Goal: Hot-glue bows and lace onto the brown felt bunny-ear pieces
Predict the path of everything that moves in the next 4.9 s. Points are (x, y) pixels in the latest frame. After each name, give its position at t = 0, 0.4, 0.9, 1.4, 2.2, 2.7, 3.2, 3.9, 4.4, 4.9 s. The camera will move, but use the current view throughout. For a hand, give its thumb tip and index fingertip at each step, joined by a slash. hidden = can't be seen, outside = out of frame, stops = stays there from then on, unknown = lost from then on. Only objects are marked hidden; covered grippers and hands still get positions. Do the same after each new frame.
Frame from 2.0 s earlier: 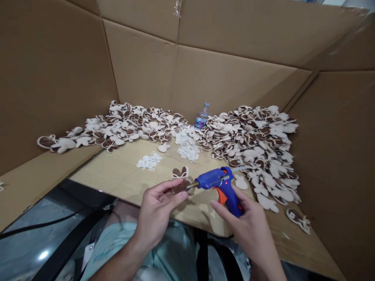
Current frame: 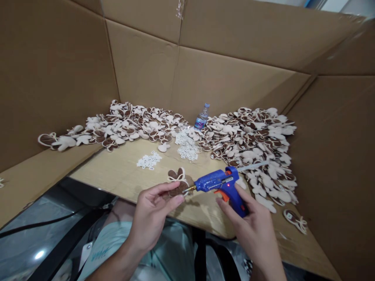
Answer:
blue hot glue gun: (224, 184) (226, 184) (221, 185) (212, 192) stops
brown felt bunny piece with bow: (178, 181) (177, 181) (162, 174) (137, 165) (123, 165) (125, 166) (157, 181) (171, 197) (171, 201) (171, 203)
small white lace piece: hidden hidden hidden hidden hidden hidden (177, 197) (180, 214) (179, 217) (180, 217)
left hand: (183, 196)/(178, 184) (183, 196)/(177, 184) (167, 186)/(162, 176) (142, 173)/(137, 166) (129, 171)/(123, 167) (130, 173)/(125, 167) (160, 197)/(158, 187) (178, 215)/(175, 206) (175, 218)/(174, 214) (177, 222)/(172, 221)
right hand: (218, 198)/(222, 185) (221, 197)/(226, 185) (221, 193)/(220, 194) (210, 203)/(220, 203) (155, 169)/(150, 170) (152, 175)/(146, 173) (183, 200)/(185, 196) (192, 221)/(203, 210) (191, 223)/(197, 214) (190, 221)/(197, 215)

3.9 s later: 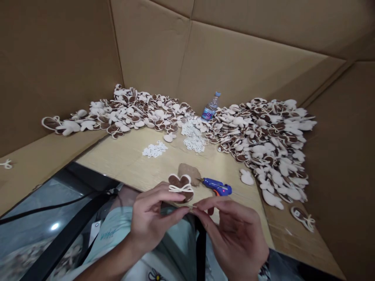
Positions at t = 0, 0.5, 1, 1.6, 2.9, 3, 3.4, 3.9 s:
brown felt bunny piece with bow: (181, 189) (181, 193) (181, 195) (188, 201) (192, 205) (191, 206) (188, 207) hidden
small white lace piece: (192, 207) (190, 210) (192, 211) (194, 221) (192, 218) (191, 218) (186, 219) hidden
left hand: (187, 207)/(186, 199) (184, 210)/(184, 206) (186, 214)/(182, 214) (191, 221)/(184, 218) (190, 210)/(191, 209) (190, 209)/(193, 209) (193, 227)/(186, 213) (149, 168)/(154, 172)
right hand: (203, 214)/(220, 206) (202, 216)/(214, 210) (201, 215)/(213, 210) (198, 222)/(207, 196) (204, 202)/(194, 199) (203, 202)/(194, 202) (198, 209)/(191, 208) (240, 182)/(246, 162)

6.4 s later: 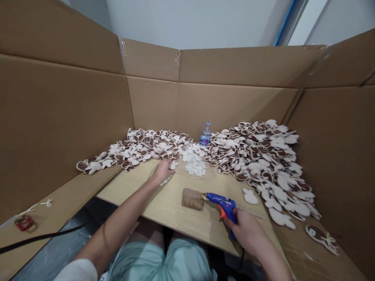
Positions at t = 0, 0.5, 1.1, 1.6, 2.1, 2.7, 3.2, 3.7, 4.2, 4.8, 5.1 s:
blue hot glue gun: (225, 206) (226, 196) (215, 194) (222, 196) (227, 199) (229, 202) (228, 198) (227, 197) (229, 198) stops
brown felt bunny piece with bow: (173, 165) (166, 164) (174, 182) (193, 195) (204, 203) (205, 204) (188, 195) (185, 194) stops
left hand: (175, 166)/(173, 162) (166, 163)/(167, 163) (177, 191)/(177, 188) (196, 203)/(193, 204) (207, 211)/(206, 209) (209, 220)/(203, 205) (194, 208)/(187, 197) (192, 209)/(184, 198) stops
right hand: (228, 217)/(229, 222) (227, 206)/(227, 207) (209, 207)/(214, 201) (208, 206)/(215, 203) (211, 209)/(218, 202) (211, 214)/(217, 203) (224, 212)/(228, 207) (224, 212)/(228, 206) (225, 211)/(229, 206) stops

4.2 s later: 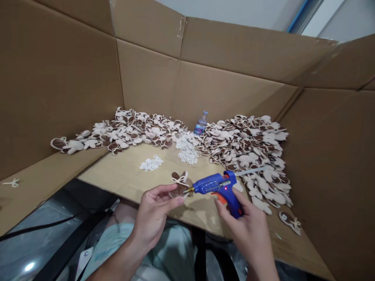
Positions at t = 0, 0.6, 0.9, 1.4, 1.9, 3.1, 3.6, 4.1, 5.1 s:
blue hot glue gun: (221, 187) (222, 187) (223, 188) (222, 188) (223, 187) (229, 184) (221, 185) (215, 189) (205, 197)
brown felt bunny piece with bow: (180, 183) (179, 184) (179, 184) (179, 184) (179, 184) (179, 184) (165, 176) (137, 157) (139, 156)
left hand: (184, 197)/(176, 186) (184, 198)/(175, 187) (184, 198)/(175, 187) (184, 198)/(175, 187) (183, 198)/(174, 188) (182, 199)/(173, 188) (169, 188)/(161, 179) (141, 165)/(136, 158) (141, 166)/(137, 159)
right hand: (217, 199)/(220, 194) (218, 200)/(221, 193) (219, 201)/(222, 194) (219, 201)/(222, 193) (220, 202)/(224, 193) (226, 198)/(230, 189) (218, 194)/(219, 196) unknown

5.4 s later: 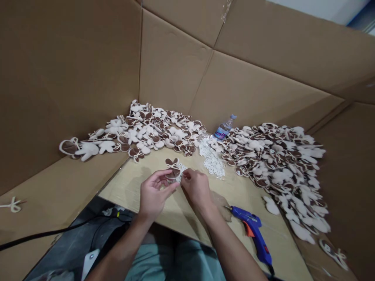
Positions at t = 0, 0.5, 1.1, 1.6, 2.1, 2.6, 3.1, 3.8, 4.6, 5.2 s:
brown felt bunny piece with bow: (173, 168) (172, 169) (172, 167) (174, 168) (174, 169) (174, 171) (174, 172) (181, 178) (181, 182) (185, 194)
small white lace piece: hidden (181, 178) (184, 175) (186, 175) (182, 178) (181, 179) (180, 181) (181, 187) (184, 195) (187, 200)
left hand: (180, 182)/(172, 172) (177, 178)/(171, 171) (174, 177)/(171, 172) (175, 179)/(174, 173) (178, 181)/(174, 174) (177, 181)/(174, 178) (176, 182)/(173, 182) (182, 187)/(175, 185) (185, 192)/(176, 191) (177, 178)/(175, 180)
right hand: (186, 178)/(182, 176) (186, 178)/(182, 176) (187, 176)/(189, 175) (189, 176)/(196, 174) (184, 180)/(193, 180) (184, 180)/(192, 182) (183, 179)/(192, 182) (187, 175)/(184, 172) (185, 179)/(180, 180) (189, 190)/(187, 190)

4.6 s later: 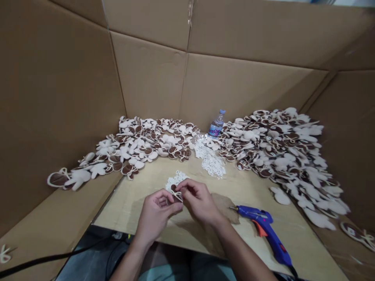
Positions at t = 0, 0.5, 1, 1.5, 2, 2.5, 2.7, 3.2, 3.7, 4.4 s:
blue hot glue gun: (261, 221) (261, 221) (261, 221) (264, 221) (255, 218) (266, 210) (273, 207) (291, 217) (308, 229) (293, 224)
brown felt bunny piece with bow: (176, 194) (184, 206) hidden hidden hidden hidden hidden hidden hidden hidden
brown felt bunny piece with bow: hidden hidden hidden (183, 153) (183, 153) (184, 152) (191, 151) (275, 227) (281, 238) (243, 219)
left hand: (182, 204)/(173, 205) (171, 191)/(171, 193) (163, 186)/(157, 185) (168, 165)/(165, 162) unknown
right hand: (181, 189)/(175, 191) (187, 200)/(185, 201) (275, 197)/(266, 198) (281, 218)/(280, 237) (269, 236)/(263, 232) (275, 225)/(267, 222) (281, 221)/(270, 213) (286, 236)/(277, 226) (300, 249)/(289, 235) (290, 241)/(287, 242)

